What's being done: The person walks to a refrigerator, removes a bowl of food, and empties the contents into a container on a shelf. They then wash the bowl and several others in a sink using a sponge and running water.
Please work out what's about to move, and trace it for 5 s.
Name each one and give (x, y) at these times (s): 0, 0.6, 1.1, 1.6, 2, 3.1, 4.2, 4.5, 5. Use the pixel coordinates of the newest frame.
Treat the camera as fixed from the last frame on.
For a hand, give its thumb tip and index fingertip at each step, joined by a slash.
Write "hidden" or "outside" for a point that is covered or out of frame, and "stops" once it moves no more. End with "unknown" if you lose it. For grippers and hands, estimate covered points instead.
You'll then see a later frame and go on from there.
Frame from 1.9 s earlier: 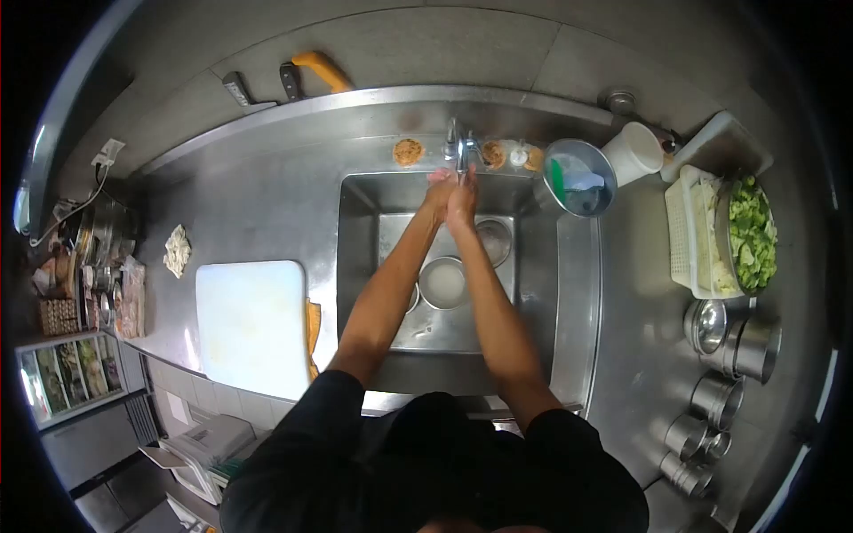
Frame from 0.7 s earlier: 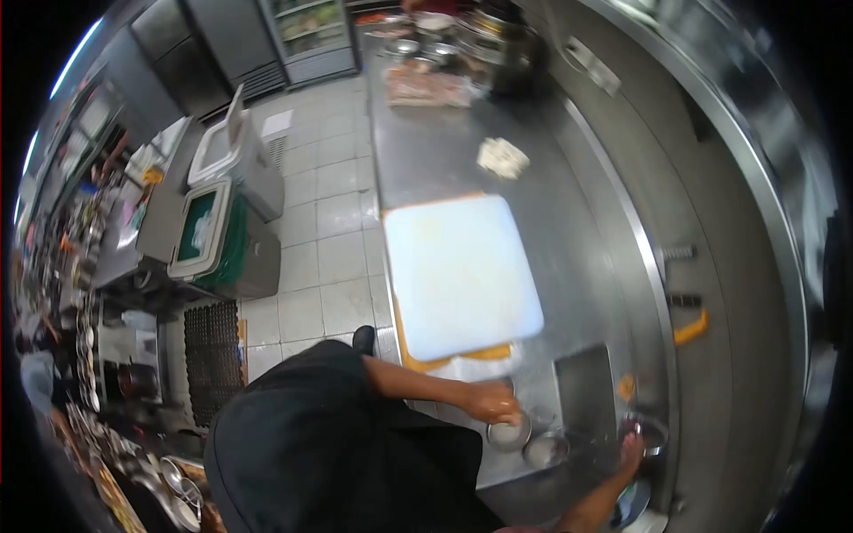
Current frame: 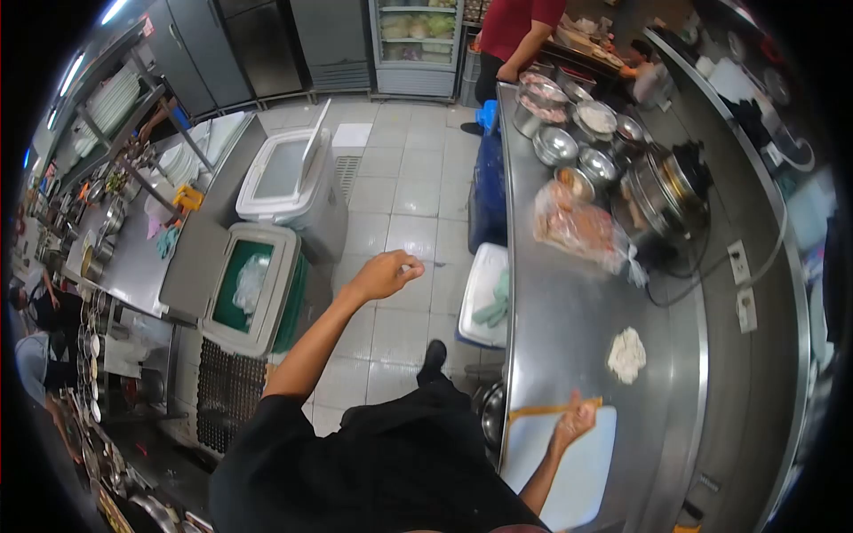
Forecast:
grey refrigerator door: (331, 33) (331, 33) (331, 33) (331, 33) (331, 33) outside (267, 9) (264, 8) outside
left hand: (417, 271)/(415, 268) (330, 215)/(328, 218) (366, 113)/(365, 118) (347, 120)/(350, 125) (339, 121)/(342, 125) (307, 83)/(308, 89) (289, 30)/(283, 32) (287, 31)/(282, 31) (295, 23)/(288, 27)
right hand: (577, 391)/(577, 414) (427, 148)/(441, 156) (466, 205)/(470, 212) (442, 84)/(446, 93) (427, 73)/(428, 77) (351, 5)/(356, 7) (321, 18)/(322, 21) (322, 20)/(325, 21) (333, 22)/(334, 22)

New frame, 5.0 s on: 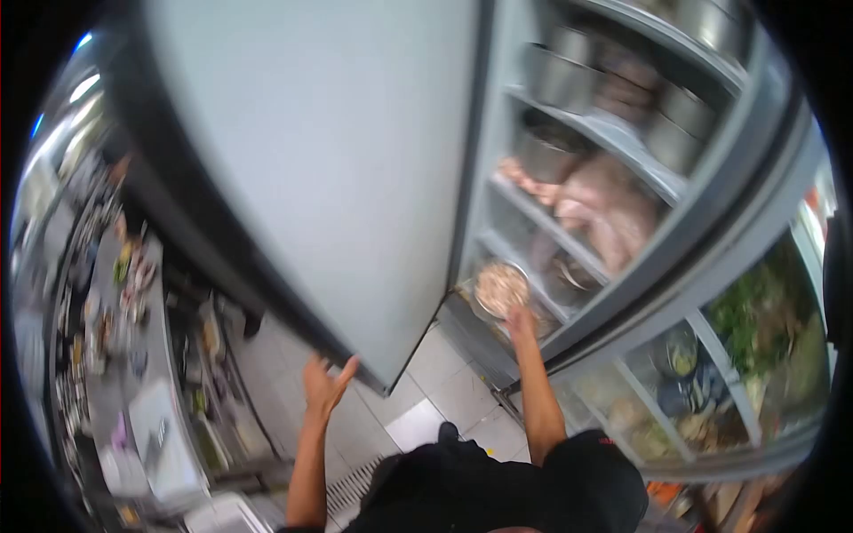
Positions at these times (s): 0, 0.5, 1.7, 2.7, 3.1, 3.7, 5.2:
grey refrigerator door: (320, 173) (400, 309) (373, 177) stops
bowl of shredded chicken: (501, 289) (493, 469) (281, 191) (220, 172) (226, 206) (199, 209) (173, 222)
deep steel pot: hidden hidden hidden hidden (176, 245) hidden (206, 211)
left hand: (356, 358)/(338, 346) (409, 441)/(412, 409) (278, 196)/(271, 205) (209, 183)/(213, 192) (166, 240)/(162, 246) (151, 251)/(147, 255) (208, 212)/(206, 211)
right hand: (515, 305)/(518, 307) (493, 469)/(495, 469) (286, 189)/(292, 189) (228, 169)/(228, 168) (232, 200)/(233, 198) (206, 203)/(206, 202) (171, 218)/(171, 216)

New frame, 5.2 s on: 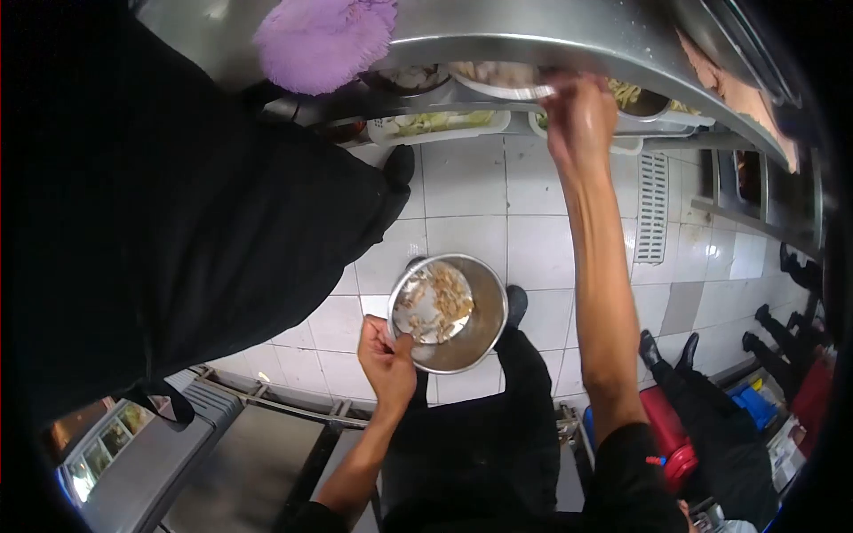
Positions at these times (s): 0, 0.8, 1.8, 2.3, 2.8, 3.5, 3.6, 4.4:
deep steel pot: (448, 313) (457, 247) (481, 227) (472, 214) (465, 230) (343, 461) (317, 479) (197, 454)
left hand: (406, 329)/(393, 337) (425, 258)/(414, 266) (445, 240)/(441, 249) (444, 225)/(437, 223) (441, 237)/(434, 235) (345, 473)/(339, 478) (321, 490)/(319, 493) (206, 467)/(205, 469)
right hand: (562, 67)/(573, 69) (469, 55)/(476, 54) (455, 247)/(453, 243) (464, 215)/(472, 223) outside (562, 352)/(570, 350) (526, 372)/(537, 371) (254, 365)/(260, 360)

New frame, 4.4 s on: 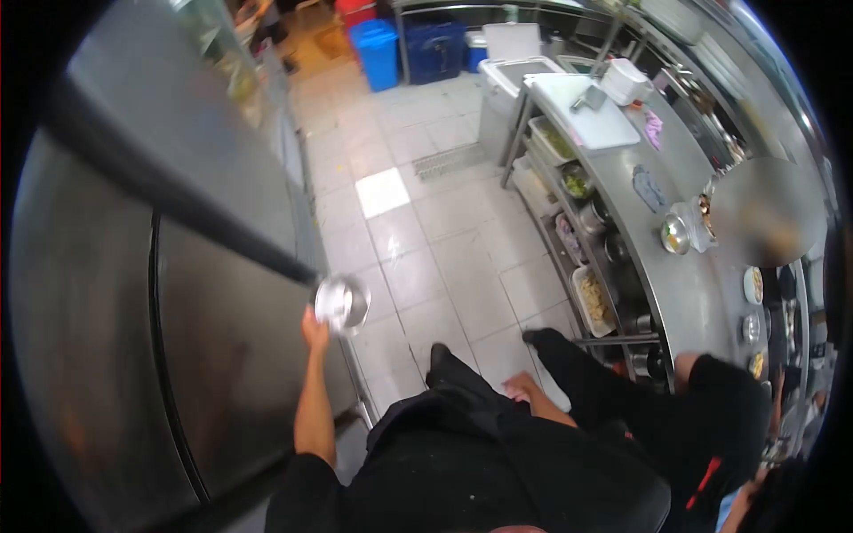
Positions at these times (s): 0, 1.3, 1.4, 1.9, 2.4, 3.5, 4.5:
deep steel pot: (340, 302) (385, 31) (398, 29) outside outside outside (568, 9)
steel bowl: hidden hidden hidden hidden hidden (645, 52) (584, 13)
left hand: (320, 316)/(314, 312) (375, 29)/(371, 26) (387, 27)/(384, 24) outside outside outside (565, 9)/(564, 7)
right hand: (504, 382)/(508, 386) (466, 27)/(469, 30) (465, 14)/(469, 18) (514, 15)/(515, 18) (577, 21)/(577, 24) (636, 52)/(635, 54) (584, 15)/(584, 16)

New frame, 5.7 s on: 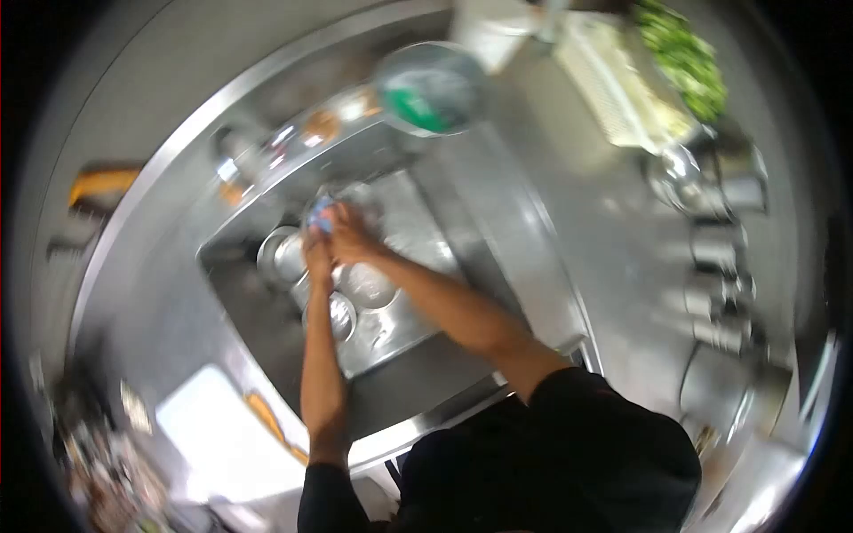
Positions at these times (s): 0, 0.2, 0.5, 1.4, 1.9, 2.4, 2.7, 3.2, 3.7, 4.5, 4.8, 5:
blue sponge: (323, 213) (331, 211) (356, 193) (434, 252) (363, 204) (446, 270) (417, 257) (342, 215) (343, 180) (428, 261) (337, 254) (338, 225)
steel bowl: (346, 220) (345, 232) (343, 239) (400, 280) stops
steel bowl: (368, 282) (368, 282) (368, 282) (329, 257) (323, 241) (329, 219) (347, 212) (346, 233) (364, 224) (346, 213) (332, 223) (369, 239)
left hand: (315, 225)/(315, 221) (308, 232)/(309, 227) (316, 236)/(319, 235) (331, 264)/(331, 251) (292, 243)/(283, 222) (310, 208)/(310, 200) (302, 224)/(295, 218) (313, 237)/(316, 230) (345, 223)/(345, 219) (328, 219)/(319, 209) (300, 236)/(297, 229) (318, 243)/(322, 243)
right hand: (322, 241)/(327, 211) (337, 237)/(326, 220) (351, 193)/(339, 184) (423, 257)/(432, 234) (357, 221)/(361, 193) (440, 277)/(447, 253) (414, 268)/(419, 242) (345, 233)/(331, 226) (356, 188)/(343, 193) (419, 262)/(425, 240) (336, 263)/(324, 251) (342, 246)/(330, 240)

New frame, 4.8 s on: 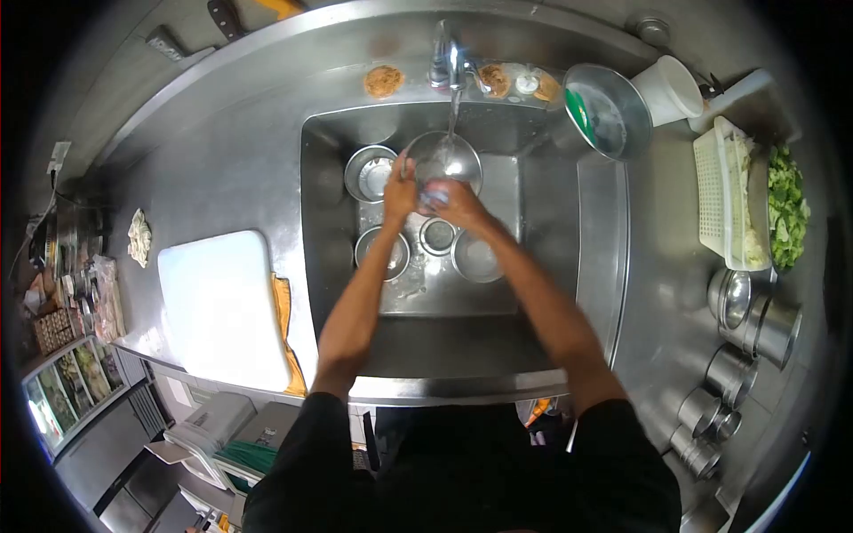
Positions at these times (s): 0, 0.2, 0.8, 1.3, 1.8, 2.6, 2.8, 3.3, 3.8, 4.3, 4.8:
blue sponge: (435, 196) (449, 172) (492, 235) (523, 287) (514, 254) (521, 306) (514, 307) (514, 305) (492, 289) (443, 214) (423, 195)
steel bowl: (444, 167) (465, 200) (516, 217) (490, 181) stops
steel bowl: (430, 185) (430, 185) (430, 185) (443, 174) (422, 163) (427, 158) (426, 163) (388, 172) (434, 151) (372, 200) (436, 184)
left hand: (420, 160)/(414, 152) (427, 176)/(424, 178) (495, 203)/(481, 212) (425, 179)/(417, 175) (410, 178)/(402, 174) (415, 159)/(408, 149) (417, 162)/(409, 154) (383, 174)/(391, 165) (412, 160)/(424, 157) (388, 194)/(372, 169) (406, 185)/(407, 186)
right hand: (433, 203)/(429, 186) (450, 191)/(443, 180) (532, 235)/(513, 223) (544, 282)/(529, 278) (524, 241)/(521, 231) (531, 293)/(527, 284) (524, 293)/(520, 284) (511, 300)/(521, 283) (491, 288)/(503, 262) (447, 221)/(446, 196) (430, 211)/(420, 199)

